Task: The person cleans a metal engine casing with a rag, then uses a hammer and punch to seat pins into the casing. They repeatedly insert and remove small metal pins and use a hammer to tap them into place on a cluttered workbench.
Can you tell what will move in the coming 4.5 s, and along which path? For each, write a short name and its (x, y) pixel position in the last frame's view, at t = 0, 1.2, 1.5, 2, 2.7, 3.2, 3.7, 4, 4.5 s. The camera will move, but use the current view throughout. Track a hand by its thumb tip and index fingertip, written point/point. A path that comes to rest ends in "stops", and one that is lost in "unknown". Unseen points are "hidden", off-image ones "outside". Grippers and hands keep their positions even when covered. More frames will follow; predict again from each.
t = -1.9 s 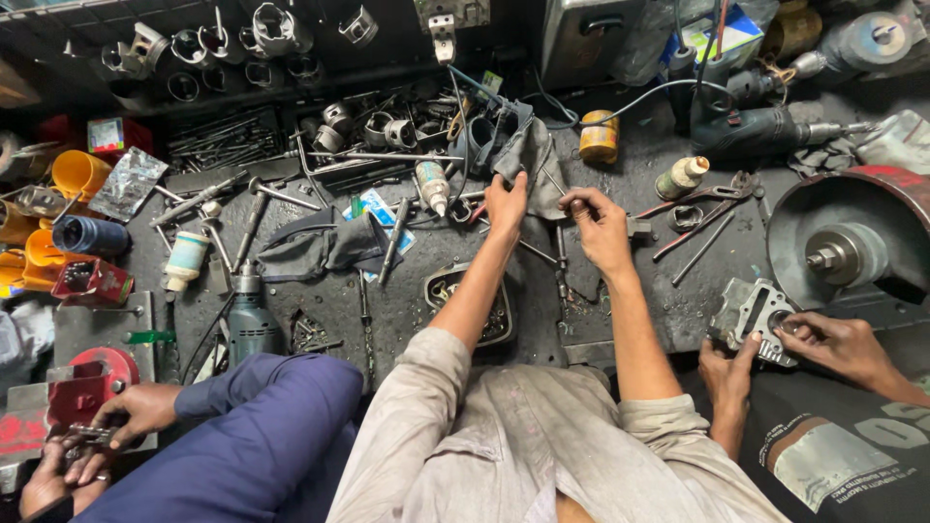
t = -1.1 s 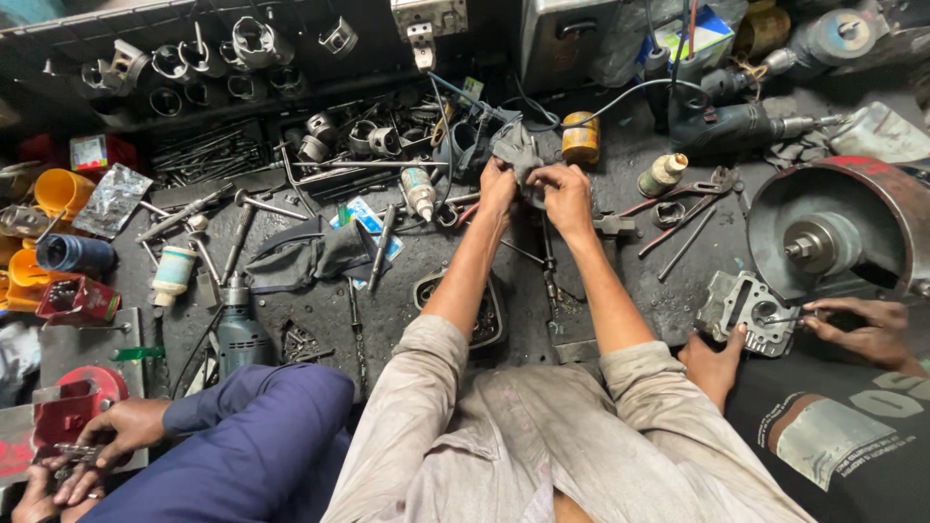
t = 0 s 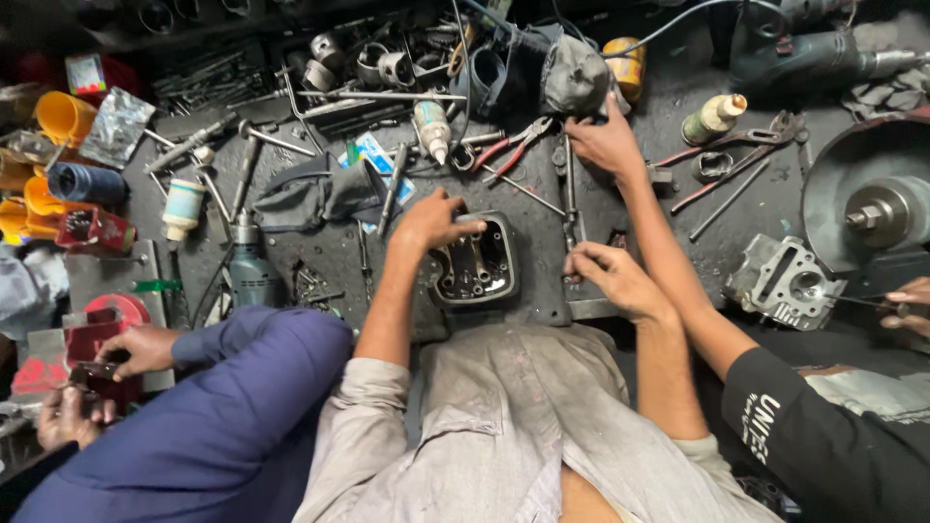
metal engine cylinder head: (472, 260) (570, 290) (567, 286) (564, 290) (538, 288) (571, 267) (585, 264) stops
left hand: (480, 229)/(458, 205) (567, 332)/(538, 294) (565, 330)/(527, 286) (565, 334)/(531, 291) (557, 305)/(504, 264) (571, 233)/(558, 226) (577, 296)/(576, 220) stops
right hand: (574, 262)/(571, 273) (594, 265)/(599, 247) (584, 282)/(599, 277) (579, 311)/(581, 296) (563, 253)/(558, 239) (574, 210)/(573, 203) stops

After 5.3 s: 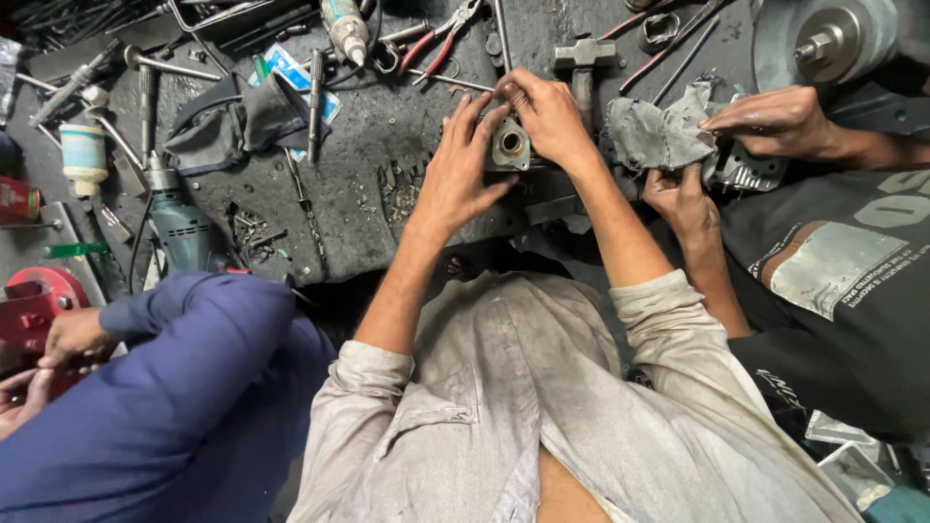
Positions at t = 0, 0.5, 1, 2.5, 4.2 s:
metal engine cylinder head: (509, 142) (509, 147) (511, 145) (507, 152) (470, 207)
left hand: (513, 186)/(506, 105) (520, 182)/(506, 103) (518, 187)/(504, 104) (523, 194)/(496, 110) (466, 247)/(458, 235)
right hand: (505, 86)/(501, 90) (503, 90)/(502, 94) (505, 88)/(502, 90) (511, 83)/(501, 76) outside

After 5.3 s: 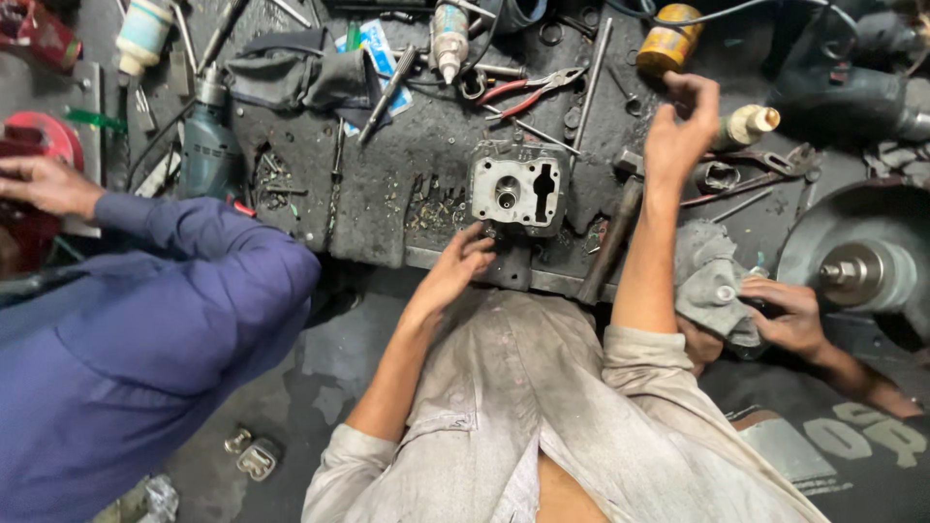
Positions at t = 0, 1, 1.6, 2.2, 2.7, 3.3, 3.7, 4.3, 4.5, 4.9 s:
metal engine cylinder head: (519, 189) (514, 189) (500, 187) (518, 187) (532, 189) (529, 190) (529, 185) (538, 154) (546, 146) (583, 128)
thin steel engine valve: (623, 92) (623, 92) (623, 92) (614, 83) (624, 105) (538, 191) (524, 195) hidden hidden hidden
left hand: (481, 251)/(482, 229) (473, 236)/(467, 194) (499, 129)/(506, 121) (501, 135)/(495, 121) (501, 236)/(479, 171) (503, 240)/(481, 173) (501, 241)/(482, 175) (535, 186)/(503, 140) (553, 138)/(515, 112) (597, 99)/(530, 90)
right hand: (666, 101)/(672, 86) (563, 179)/(572, 152) (578, 207)/(582, 199) (627, 84)/(633, 76) (630, 120)/(631, 106) (538, 185)/(553, 180) (524, 198)/(527, 188) (561, 155)/(562, 115) (580, 111)/(573, 91) (606, 84)/(596, 86)

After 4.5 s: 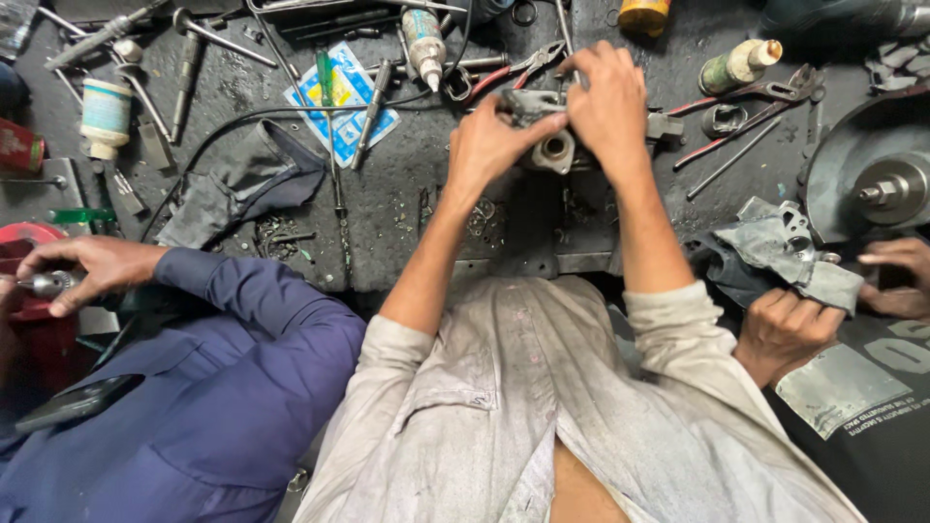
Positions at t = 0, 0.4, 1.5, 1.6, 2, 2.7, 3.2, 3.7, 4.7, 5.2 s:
metal engine cylinder head: (552, 134) (585, 106) stops
left hand: (562, 126)/(511, 105) (600, 76)/(522, 79) (553, 131)/(589, 52) (558, 136)/(587, 51) (553, 138)/(586, 47) (576, 163)/(586, 48) (563, 138)/(586, 54) (577, 162)/(585, 54) (559, 127)/(586, 58) (571, 141)/(584, 57)
right hand: (580, 90)/(568, 71) (597, 54)/(586, 58) (600, 53)/(590, 39) (598, 54)/(589, 40) (597, 51)/(588, 43) (595, 44)/(589, 37) (607, 26)/(595, 34) (604, 25)/(593, 41) (599, 30)/(596, 42) (595, 37)/(598, 43)

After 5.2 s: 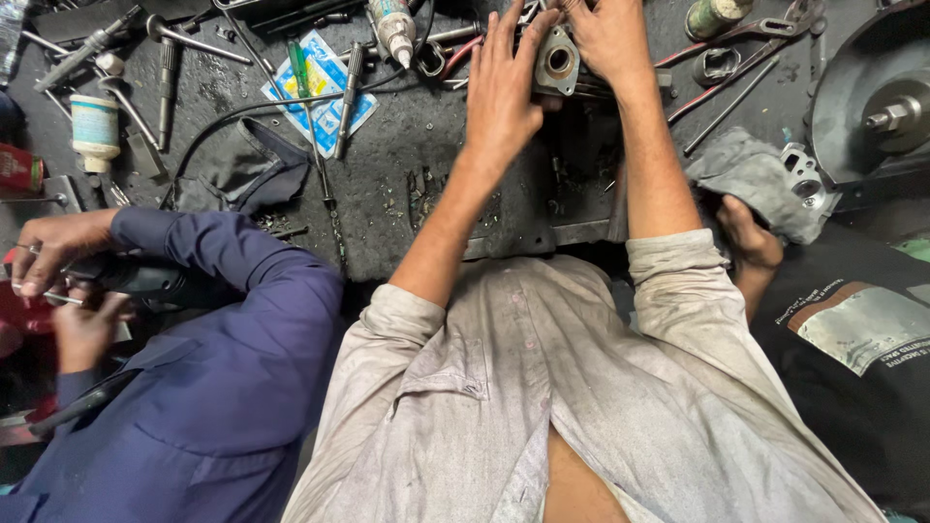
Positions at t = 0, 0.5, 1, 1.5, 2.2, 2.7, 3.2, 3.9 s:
left hand: (550, 104)/(548, 9) (565, 127)/(533, 4) (561, 127)/(530, 1) (566, 125)/(531, 0) (563, 121)/(536, 7) (559, 116)/(537, 5) (559, 118)/(535, 5) (519, 98)/(542, 4)

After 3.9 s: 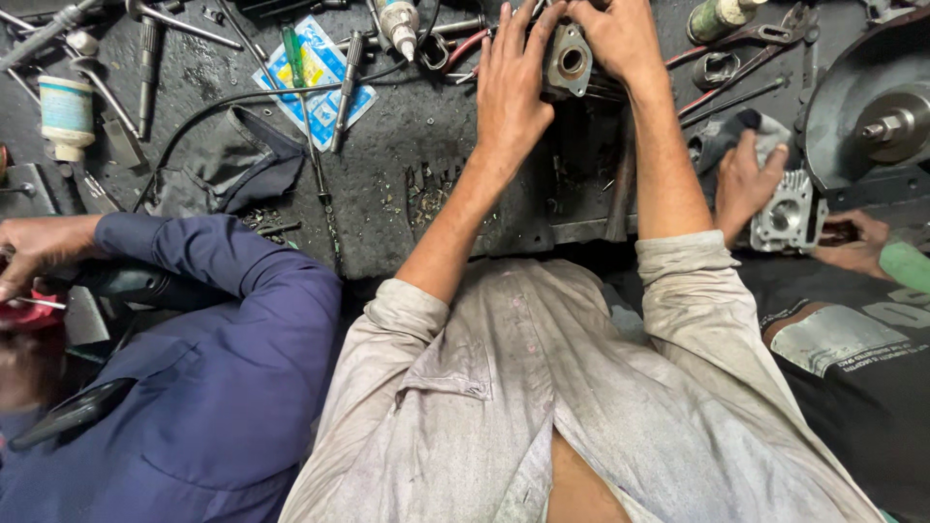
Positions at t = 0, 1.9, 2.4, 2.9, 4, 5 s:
left hand: (527, 96)/(559, 2) (542, 96)/(553, 1) (570, 125)/(552, 1) (561, 125)/outside (548, 102)/outside (567, 127)/outside
right hand: (572, 4)/(576, 2) outside/(580, 0) unknown

